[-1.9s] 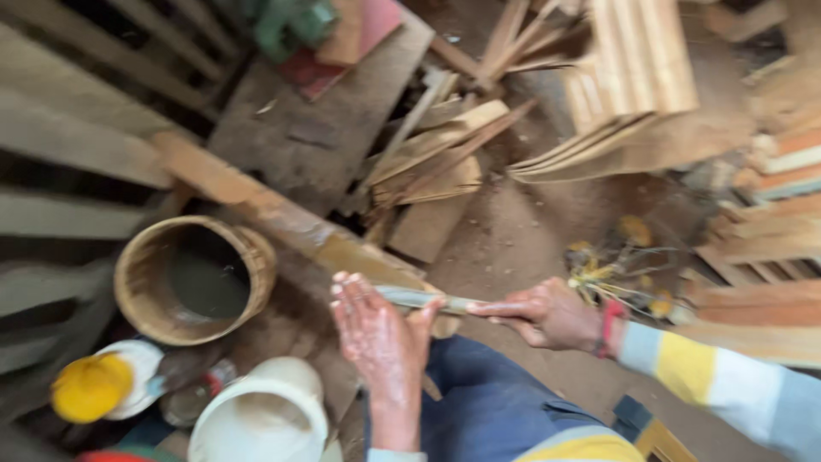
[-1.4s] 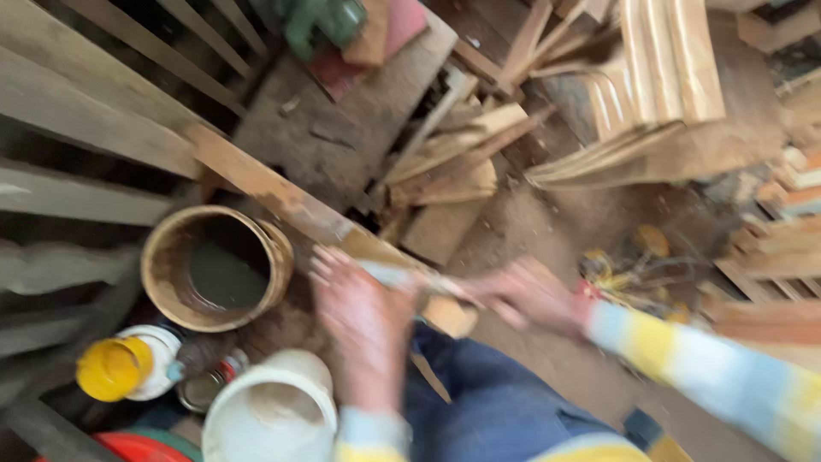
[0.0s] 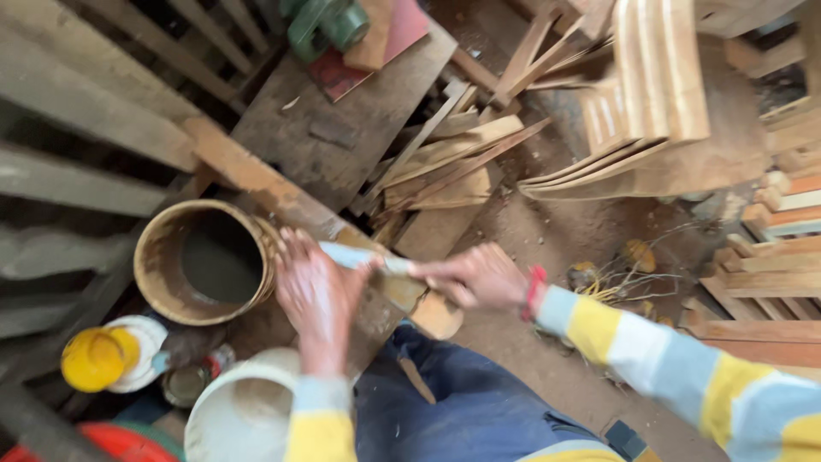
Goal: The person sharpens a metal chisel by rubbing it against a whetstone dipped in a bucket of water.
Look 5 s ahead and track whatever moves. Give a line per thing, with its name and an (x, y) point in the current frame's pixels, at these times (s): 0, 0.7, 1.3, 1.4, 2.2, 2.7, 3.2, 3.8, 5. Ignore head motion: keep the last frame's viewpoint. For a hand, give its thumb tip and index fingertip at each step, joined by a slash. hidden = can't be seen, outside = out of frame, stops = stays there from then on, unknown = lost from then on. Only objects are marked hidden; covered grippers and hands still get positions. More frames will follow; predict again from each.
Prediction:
long flat metal chisel blade: (391, 266) (399, 263) (399, 264) (445, 294) (416, 266) (430, 289) (432, 295) (459, 315) (399, 262)
left hand: (379, 261)/(294, 230) (379, 266)/(294, 233) (383, 263)/(294, 222) (433, 291)/(348, 249) (400, 262)/(316, 216) (420, 286)/(332, 242) (426, 296)/(333, 255) (440, 301)/(349, 264) (384, 269)/(304, 233)
right hand: (453, 287)/(426, 278) (450, 281)/(422, 271) (443, 287)/(420, 275) (489, 320)/(464, 303) (460, 293)/(439, 276) (474, 317)/(452, 301) (481, 322)/(458, 307) (495, 334)/(464, 314) (456, 283)/(426, 274)

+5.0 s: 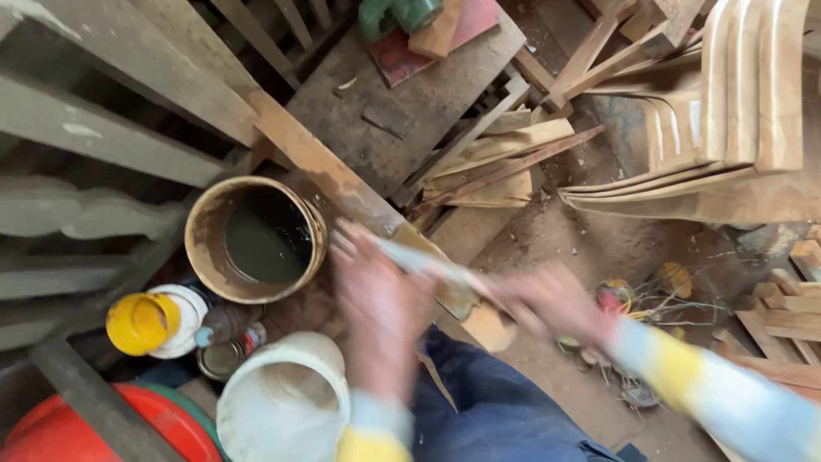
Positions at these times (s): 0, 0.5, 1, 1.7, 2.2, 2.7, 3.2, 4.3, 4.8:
long flat metal chisel blade: (449, 272) (488, 311) (440, 260) (473, 284) (477, 288) (519, 320) (499, 293) (491, 288) (509, 298)
left hand: (432, 277)/(355, 232) (483, 305)/(390, 262) (322, 242)/(336, 222) (400, 271)/(367, 253) (443, 280)/(394, 247) (514, 303)/(420, 266) (512, 294)/(419, 248) (495, 286)/(404, 253) (487, 281)/(398, 247)
right hand: (505, 300)/(474, 287) (535, 335)/(507, 321) (511, 257)/(466, 270) (530, 320)/(507, 279) (534, 324)/(506, 297) (560, 345)/(524, 318) (548, 333)/(520, 307) (555, 323)/(513, 298) (550, 319)/(505, 294)

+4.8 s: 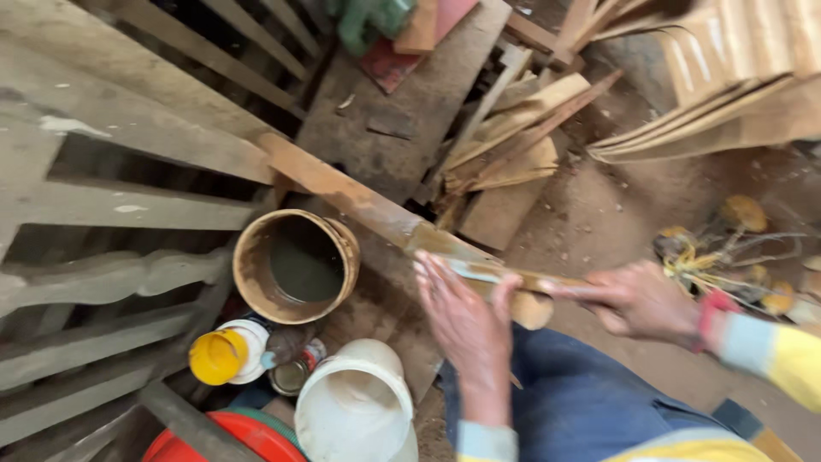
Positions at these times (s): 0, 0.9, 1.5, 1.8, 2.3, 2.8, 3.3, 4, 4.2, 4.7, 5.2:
long flat metal chisel blade: (523, 280) (533, 277) (455, 236) (499, 266) (444, 247) (443, 244) (450, 242) (500, 269) (463, 251) (492, 276) (526, 296)
left hand: (497, 267)/(405, 249) (537, 273)/(437, 248) (449, 227)/(363, 207) (503, 263)/(415, 240) (442, 258)/(354, 244) (441, 243)/(353, 232) (447, 241)/(360, 231) (508, 272)/(418, 246) (451, 255)/(369, 234) (495, 277)/(393, 251) (528, 295)/(425, 268)
right hand: (574, 295)/(519, 276) (606, 299)/(541, 282) (509, 259)/(475, 241) (574, 288)/(522, 266) (518, 260)/(476, 245) (514, 258)/(473, 247) (526, 260)/(483, 246) (574, 288)/(533, 282) (534, 264)/(490, 250) (565, 292)/(515, 277) (593, 316)/(542, 298)

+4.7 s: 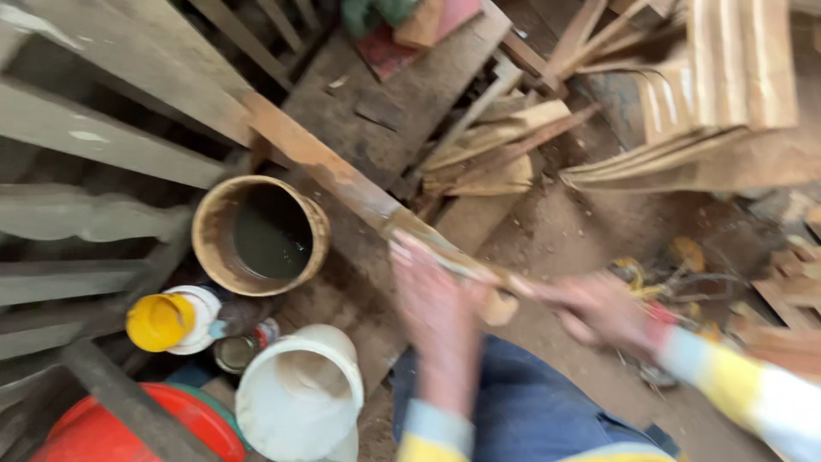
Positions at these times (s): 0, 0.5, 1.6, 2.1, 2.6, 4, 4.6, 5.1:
long flat metal chisel blade: (498, 278) (527, 302) (446, 276) (403, 281) (279, 300) (278, 282) (351, 247) (354, 216)
left hand: (501, 280)/(408, 238) (529, 302)/(435, 260) (318, 249)/(335, 230) (272, 266)/(284, 242) (134, 344)/(149, 311) (138, 356)/(150, 314) (237, 262)/(257, 239) (321, 216)/(320, 220)
right hand: (562, 306)/(518, 284) (585, 331)/(542, 306) (511, 282)/(485, 283) (473, 283)/(443, 269) (358, 285)/(334, 271) (355, 261)/(329, 238) (410, 264)/(396, 231) (408, 236)/(394, 216)

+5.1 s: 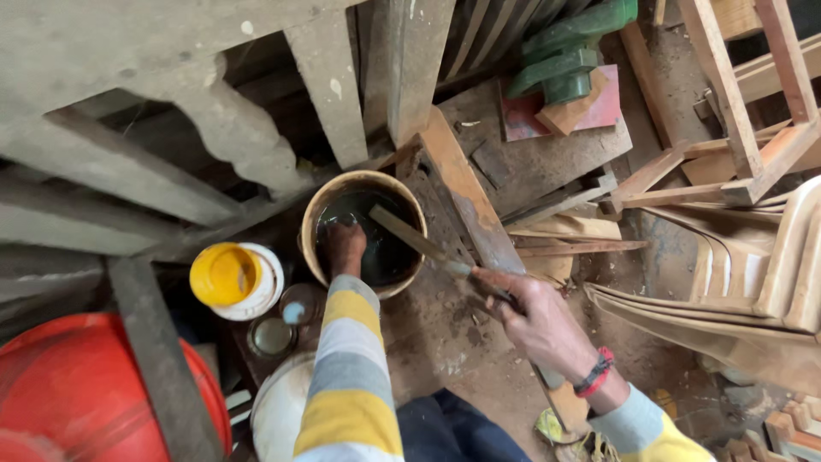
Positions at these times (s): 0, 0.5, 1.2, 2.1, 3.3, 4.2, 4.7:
long flat metal chisel blade: (443, 257) (408, 249) (308, 219) (417, 252) (530, 329) (549, 368) (523, 330)
left hand: (354, 219)/(347, 221) (399, 290)/(411, 247) (329, 218)/(331, 220) (385, 239)/(381, 218) (487, 289)/(469, 279) (576, 380)/(525, 311) (532, 332)/(481, 271)
right hand: (498, 304)/(483, 275) (425, 274)/(411, 271) (385, 224)/(371, 229) (477, 246)/(450, 233) (591, 385)/(578, 364) (590, 429)/(575, 397) (569, 385)/(560, 349)

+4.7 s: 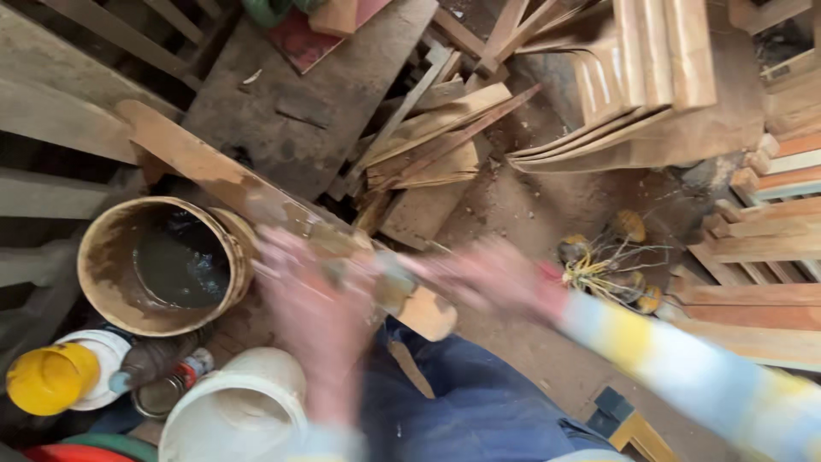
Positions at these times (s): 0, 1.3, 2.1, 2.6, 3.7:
long flat metal chisel blade: (359, 263) (397, 271) (327, 228) (317, 219) (306, 222)
left hand: (365, 260)/(275, 236) (393, 264)/(318, 237) (342, 224)/(246, 193) (326, 213)/(237, 184) (316, 213)/(222, 181)
right hand: (446, 282)/(411, 258) (487, 302)/(450, 279) (420, 252)/(385, 235) (404, 239)/(370, 225) (398, 240)/(362, 225)

